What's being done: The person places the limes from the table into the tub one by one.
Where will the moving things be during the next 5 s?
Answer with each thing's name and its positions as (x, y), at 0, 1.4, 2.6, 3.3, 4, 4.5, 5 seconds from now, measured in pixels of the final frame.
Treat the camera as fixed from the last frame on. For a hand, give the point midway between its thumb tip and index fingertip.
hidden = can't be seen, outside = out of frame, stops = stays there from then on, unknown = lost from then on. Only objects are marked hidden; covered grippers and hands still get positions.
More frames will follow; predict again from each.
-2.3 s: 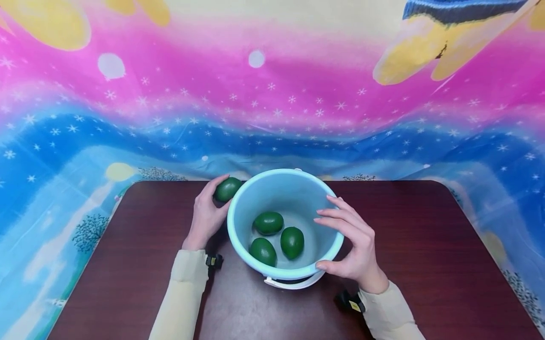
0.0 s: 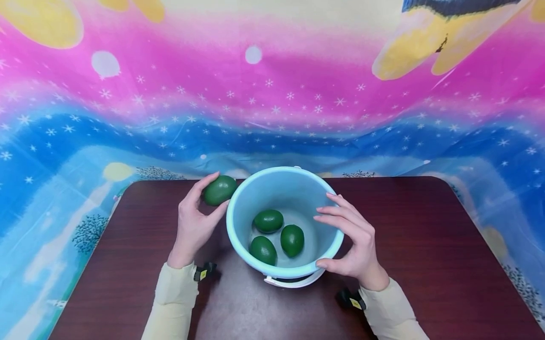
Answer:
green lime: (219, 190) (221, 192) (242, 201) (251, 206) (259, 212) (261, 215) (270, 225)
left hand: (226, 189) (228, 195) (245, 205) (254, 210) (263, 216) (264, 220) (266, 215)

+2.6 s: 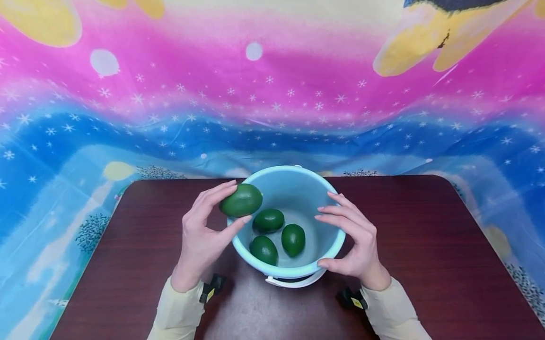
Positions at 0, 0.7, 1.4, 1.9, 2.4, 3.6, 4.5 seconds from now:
green lime: (242, 200) (251, 204) (259, 210) (261, 214) (270, 224) (283, 236) (283, 236)
left hand: (245, 204) (255, 208) (263, 215) (265, 218) (266, 214) stops

